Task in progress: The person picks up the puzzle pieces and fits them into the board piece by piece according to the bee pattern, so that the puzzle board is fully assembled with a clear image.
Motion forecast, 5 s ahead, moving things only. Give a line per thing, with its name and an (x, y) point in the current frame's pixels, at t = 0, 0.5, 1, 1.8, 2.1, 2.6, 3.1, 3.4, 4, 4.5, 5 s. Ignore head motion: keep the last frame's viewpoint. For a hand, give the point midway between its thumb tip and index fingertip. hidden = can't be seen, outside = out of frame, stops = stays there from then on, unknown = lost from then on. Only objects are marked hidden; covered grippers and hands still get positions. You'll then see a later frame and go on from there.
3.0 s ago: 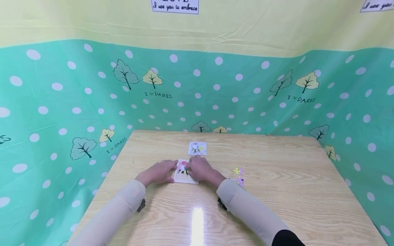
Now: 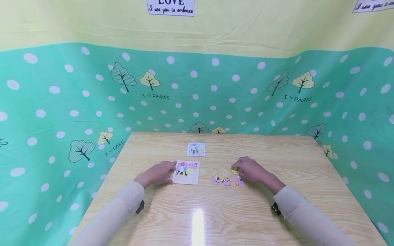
yellow bee-face puzzle piece: (236, 172) (236, 171) (236, 171) (232, 169) (229, 168) (222, 167) (214, 167) (208, 168) (199, 170) (192, 171) (191, 172)
right hand: (235, 171) (236, 171) (235, 171) (230, 169) (227, 168) (221, 166) (212, 166) (207, 168) (196, 171) (191, 172) (194, 176)

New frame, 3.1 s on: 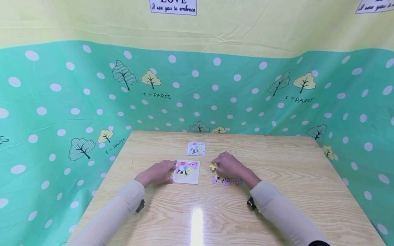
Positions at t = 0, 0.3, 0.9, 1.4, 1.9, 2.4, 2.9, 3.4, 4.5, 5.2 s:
yellow bee-face puzzle piece: (214, 167) (209, 168) (199, 170) (192, 171) stops
right hand: (213, 166) (207, 167) (197, 171) (191, 171) (194, 175) (194, 175) (191, 174) (191, 174) (212, 181) (212, 182)

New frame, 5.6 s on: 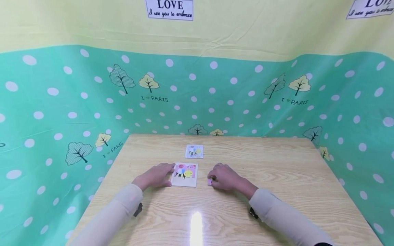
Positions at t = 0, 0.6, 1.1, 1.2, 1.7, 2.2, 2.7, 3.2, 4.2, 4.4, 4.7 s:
pink corner puzzle piece with bee stripes: (211, 180) (199, 179) (186, 179) (184, 179) (177, 180) stops
right hand: (207, 183) (194, 181) (181, 182) (179, 182) (174, 183) (173, 182) (172, 183) (172, 183) (180, 180) (184, 179) (191, 179)

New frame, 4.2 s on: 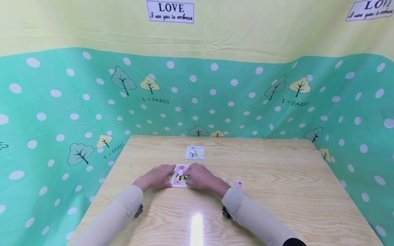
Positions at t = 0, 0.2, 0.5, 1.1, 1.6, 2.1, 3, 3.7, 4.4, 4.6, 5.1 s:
pink edge puzzle piece with bee legs: (226, 185) (226, 185) (226, 185) (226, 185) (226, 185) (225, 185) (220, 182) (205, 178) (190, 178) (187, 180) (185, 181)
right hand: (181, 181) (185, 181) (192, 180) (209, 178) (221, 184) (223, 187) (217, 184) (201, 180) (187, 181) (184, 183) (181, 185)

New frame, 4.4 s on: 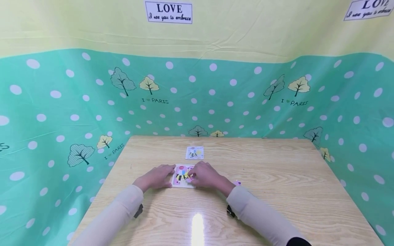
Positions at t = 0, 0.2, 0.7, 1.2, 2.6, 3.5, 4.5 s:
right hand: (187, 181) (184, 183) (181, 185) (180, 185) (180, 184) (194, 178) (224, 180)

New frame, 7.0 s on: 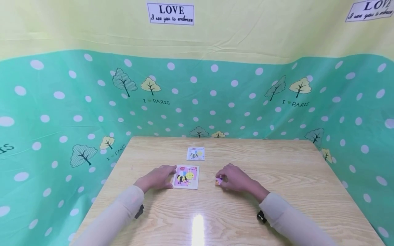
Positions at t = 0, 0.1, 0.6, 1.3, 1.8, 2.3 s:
pink corner puzzle piece with purple and orange spots: (219, 180) (217, 180) (207, 180) (192, 182) stops
right hand: (216, 183) (213, 183) (203, 183) (190, 185) stops

